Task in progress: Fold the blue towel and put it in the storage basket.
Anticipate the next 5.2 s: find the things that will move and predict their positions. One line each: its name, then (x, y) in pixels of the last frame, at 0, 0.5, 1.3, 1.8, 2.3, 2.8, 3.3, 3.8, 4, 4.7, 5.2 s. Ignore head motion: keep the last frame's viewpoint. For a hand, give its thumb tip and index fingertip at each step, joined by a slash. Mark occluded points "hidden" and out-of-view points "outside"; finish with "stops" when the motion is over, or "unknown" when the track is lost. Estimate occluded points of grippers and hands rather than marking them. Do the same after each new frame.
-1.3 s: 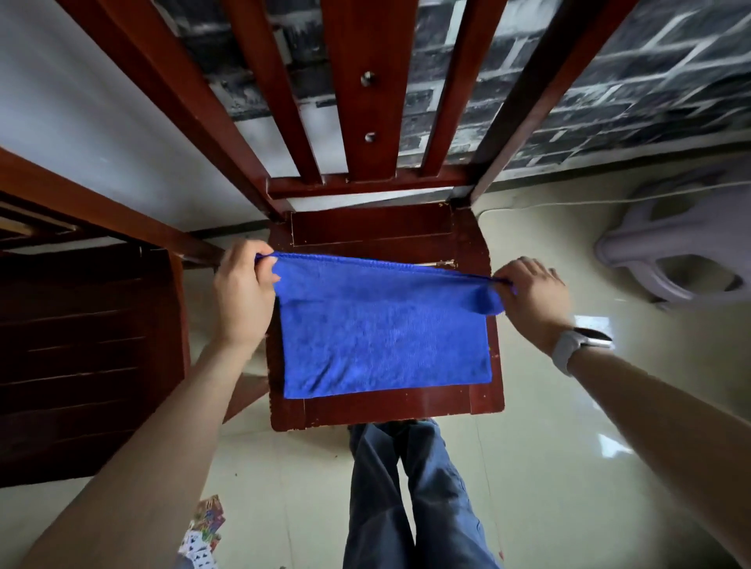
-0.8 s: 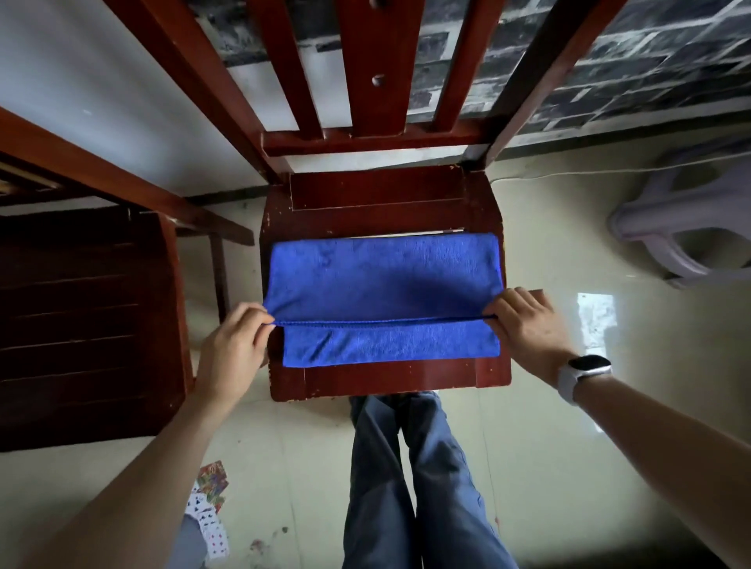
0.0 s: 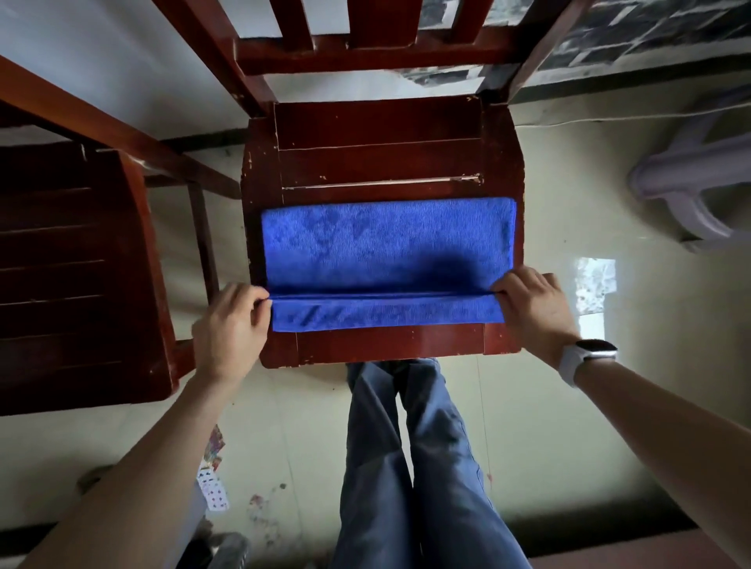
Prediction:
blue towel: (388, 260) (387, 254) (391, 267) (389, 268) (394, 267) (391, 266) (351, 269) (327, 271) (313, 273) (327, 267) (330, 267)
left hand: (263, 297)/(259, 299) (251, 280)/(247, 283) (282, 330)/(280, 330) (371, 252)/(364, 212) (339, 251)/(308, 213) (344, 303)/(316, 265) (300, 302)/(306, 296) (293, 300)/(287, 301) (266, 318)/(270, 311) (337, 306)/(307, 271) (283, 256)/(276, 258)
right hand: (506, 294)/(500, 292) (517, 280)/(512, 277) (492, 321)/(491, 325) (395, 252)/(394, 214) (507, 244)/(524, 212) (505, 272)/(499, 283) (390, 259)/(400, 235) (323, 204)/(326, 181) (299, 206)/(300, 190) (332, 267)/(308, 241) (364, 266)/(379, 262)

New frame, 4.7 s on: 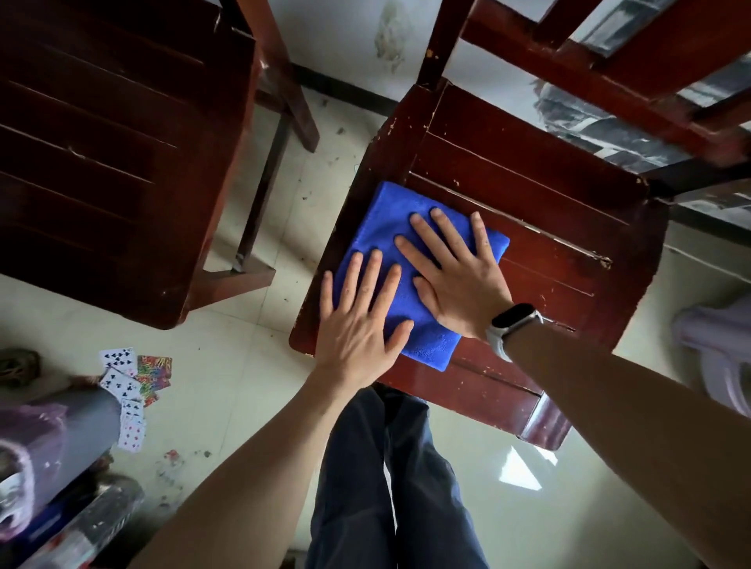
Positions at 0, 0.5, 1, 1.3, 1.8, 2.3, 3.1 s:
blue towel: (413, 275) (418, 277) (468, 339) outside outside outside outside
left hand: (403, 320)/(389, 269) (376, 242)/(363, 239) (425, 294)/(415, 263) (748, 510)/(729, 433) outside outside outside
right hand: (418, 277)/(405, 238) (458, 294)/(471, 297) (528, 362)/(547, 326) outside outside outside outside

